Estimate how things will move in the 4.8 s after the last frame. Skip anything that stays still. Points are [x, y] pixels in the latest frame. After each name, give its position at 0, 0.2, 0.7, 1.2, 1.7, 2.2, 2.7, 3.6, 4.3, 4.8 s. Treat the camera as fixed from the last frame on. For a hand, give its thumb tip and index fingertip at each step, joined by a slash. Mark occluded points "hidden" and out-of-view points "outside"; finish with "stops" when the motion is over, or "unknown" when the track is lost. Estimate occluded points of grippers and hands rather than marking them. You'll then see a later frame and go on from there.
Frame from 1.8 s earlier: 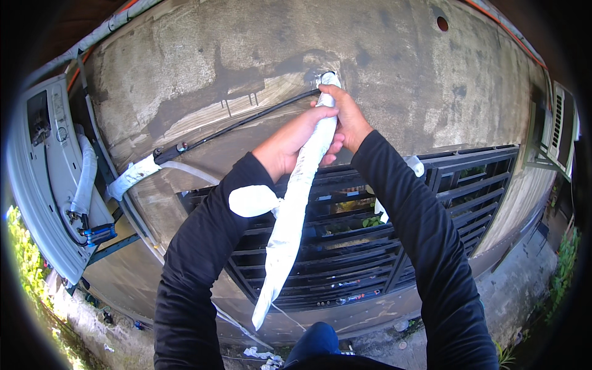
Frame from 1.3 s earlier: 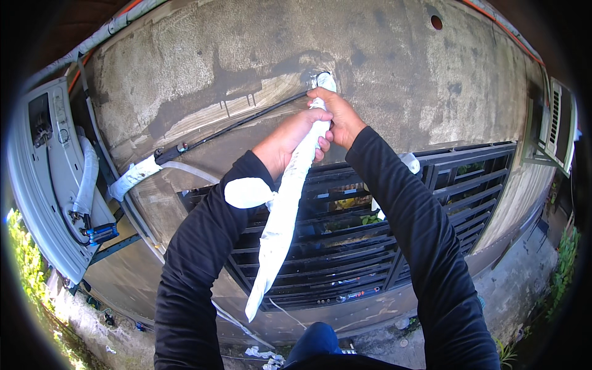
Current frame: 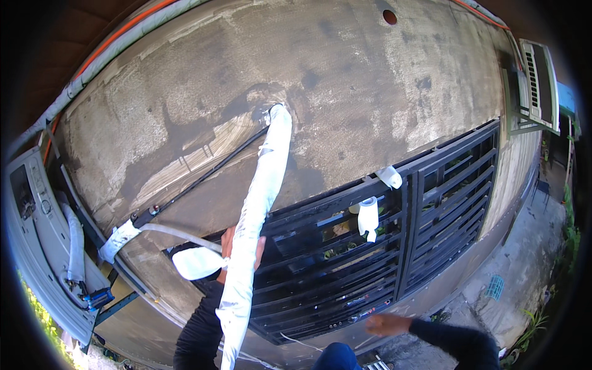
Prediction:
insulated copper pipe bundle: [248, 231] [248, 231] [248, 231] [248, 231] [248, 231] [248, 231] [248, 231] [248, 231] [248, 258] [244, 250]
left hand: [257, 239]/[252, 231] [260, 248]/[258, 243] [280, 256]/[276, 250] [292, 261]/[284, 258] [291, 255]/[284, 258] [291, 257]/[282, 257] [291, 258]/[283, 258] [289, 257]/[284, 257] [289, 151]/[292, 161] [291, 157]/[290, 161]
right hand: [366, 332]/[368, 327] [402, 366]/[410, 365] [421, 369]/outside outside [358, 288]/[357, 282] [331, 256]/[334, 238] [332, 256]/[334, 238] [332, 256]/[333, 239] [268, 125]/[271, 132] [268, 129]/[266, 131]

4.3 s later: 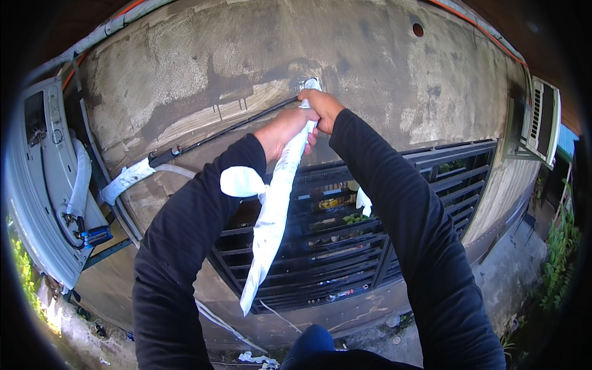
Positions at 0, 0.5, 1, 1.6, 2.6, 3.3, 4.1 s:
white wrapping tape strip: [241, 181] [241, 181] [241, 181] [241, 181] [241, 181] [241, 181] [227, 219]
left hand: [316, 118]/[317, 127] [318, 123]/[315, 127] [319, 123]/[318, 132] [319, 124]/[318, 135] [315, 124]/[313, 131] [300, 121]/[311, 138] [201, 210]/[228, 243]

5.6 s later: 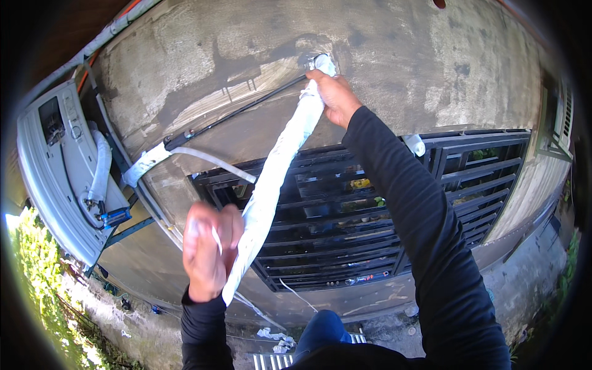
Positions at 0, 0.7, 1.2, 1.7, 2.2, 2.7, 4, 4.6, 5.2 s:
insulated copper pipe bundle: [271, 178] [257, 172] [264, 172] [274, 159] [281, 177] [264, 174] [264, 174] [273, 175] [275, 174]
white wrapping tape strip: [216, 238] [223, 249] [200, 199] [253, 185] [318, 238] [271, 237] [249, 260] [222, 276] [220, 272]
left hand: [201, 224]/[216, 234] [221, 253]/[219, 254] [219, 165]/[227, 169] [241, 161]/[264, 179] [284, 159]/[298, 181] [284, 235]/[275, 232] [238, 244]/[242, 214] [219, 256]/[249, 246] [209, 267]/[226, 264]
right hand: [308, 72]/[307, 77] [304, 72]/[302, 78] [306, 73]/[303, 79] [270, 197]/[266, 180] [325, 236]/[308, 239] [324, 215]/[314, 194] [290, 244]/[284, 237] [303, 210]/[309, 191] [291, 212]/[289, 190]

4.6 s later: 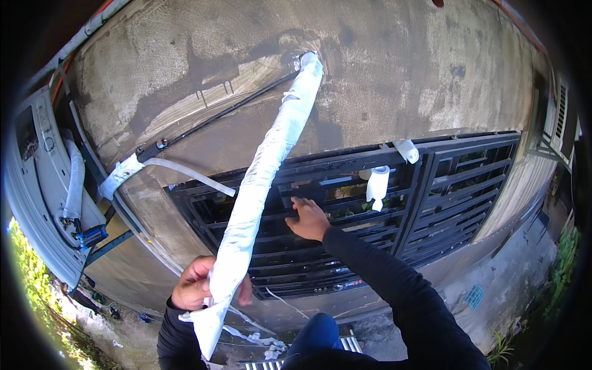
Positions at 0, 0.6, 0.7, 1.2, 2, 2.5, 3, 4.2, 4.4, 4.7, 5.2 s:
insulated copper pipe bundle: [253, 194] [255, 189] [253, 189] [262, 196] [262, 196] [258, 203] [267, 197] [263, 186] stops
white wrapping tape strip: [204, 310] [200, 307] [201, 309] [223, 345] [211, 296] [230, 297] [241, 261] [213, 220] [333, 224] [288, 237] [344, 200]
left hand: [198, 287]/[230, 274] [190, 296]/[207, 290] [192, 296]/[209, 290] outside/[201, 355] [249, 329]/[255, 318] [268, 298]/[265, 285] [236, 280]/[241, 257] [187, 238]/[176, 205] [223, 273]/[222, 214] [249, 230]/[266, 213] [217, 188]/[234, 173]
right hand: [287, 221]/[293, 199] [274, 222]/[271, 198] [273, 222]/[266, 201] [274, 221]/[274, 208] [278, 245]/[270, 243] [239, 314]/[227, 291] [247, 281]/[237, 268] [283, 281]/[290, 230] [300, 255]/[276, 248] [284, 266]/[275, 237] [322, 210]/[337, 183]

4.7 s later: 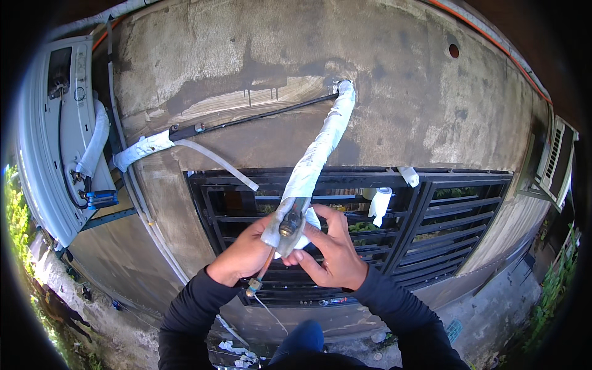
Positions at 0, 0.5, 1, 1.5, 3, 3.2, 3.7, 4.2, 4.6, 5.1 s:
insulated copper pipe bundle: [302, 182] [302, 182] [302, 182] [302, 182] [302, 182] [302, 165] [288, 177] [292, 175] [272, 177] [286, 142]
white wrapping tape strip: [305, 231] [362, 201] [284, 120] [321, 184] [362, 154] [341, 151] [337, 195] stops
left hand: [283, 213]/[294, 204] [278, 166]/[286, 160] [266, 132]/[276, 123] [315, 170]/[316, 170] [335, 99]/[325, 93] [337, 125]/[324, 130] [296, 95]/[289, 92] [332, 119]/[320, 117] [335, 109]/[321, 107] [325, 105]/[312, 99]
right hand: [305, 251]/[303, 223] [348, 204]/[364, 182] [338, 198]/[355, 154] [320, 197]/[332, 173] [361, 155]/[374, 147] [336, 154]/[338, 148] [363, 122]/[361, 106] [348, 102]/[335, 90] [342, 98]/[331, 90] [340, 97]/[331, 88]

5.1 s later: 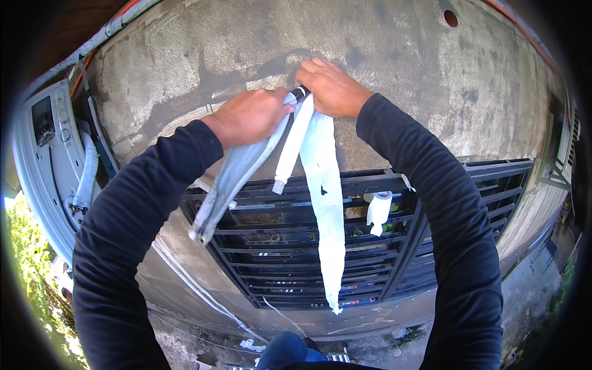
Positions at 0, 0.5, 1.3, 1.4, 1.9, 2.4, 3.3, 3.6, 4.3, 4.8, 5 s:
insulated copper pipe bundle: [240, 162] [237, 146] [233, 134] [230, 133] [232, 138] [241, 129] [236, 142] [237, 146] [238, 151] [238, 152] [238, 141]
left hand: [291, 108]/[278, 102] [283, 106]/[276, 98] [289, 95]/[282, 92] [287, 97]/[283, 93] [290, 91]/[285, 91] [300, 91]/[296, 84] [300, 91]/[296, 86] [303, 86]/[302, 81] [302, 92]/[298, 88] [306, 84]/[303, 78] [300, 83]/[288, 77]
right hand: [316, 94]/[303, 85] [318, 90]/[305, 84] [294, 101]/[301, 89] [295, 99]/[302, 89] [304, 103]/[309, 81] [308, 100]/[319, 100] [310, 100]/[319, 103] [312, 100]/[322, 101] stops

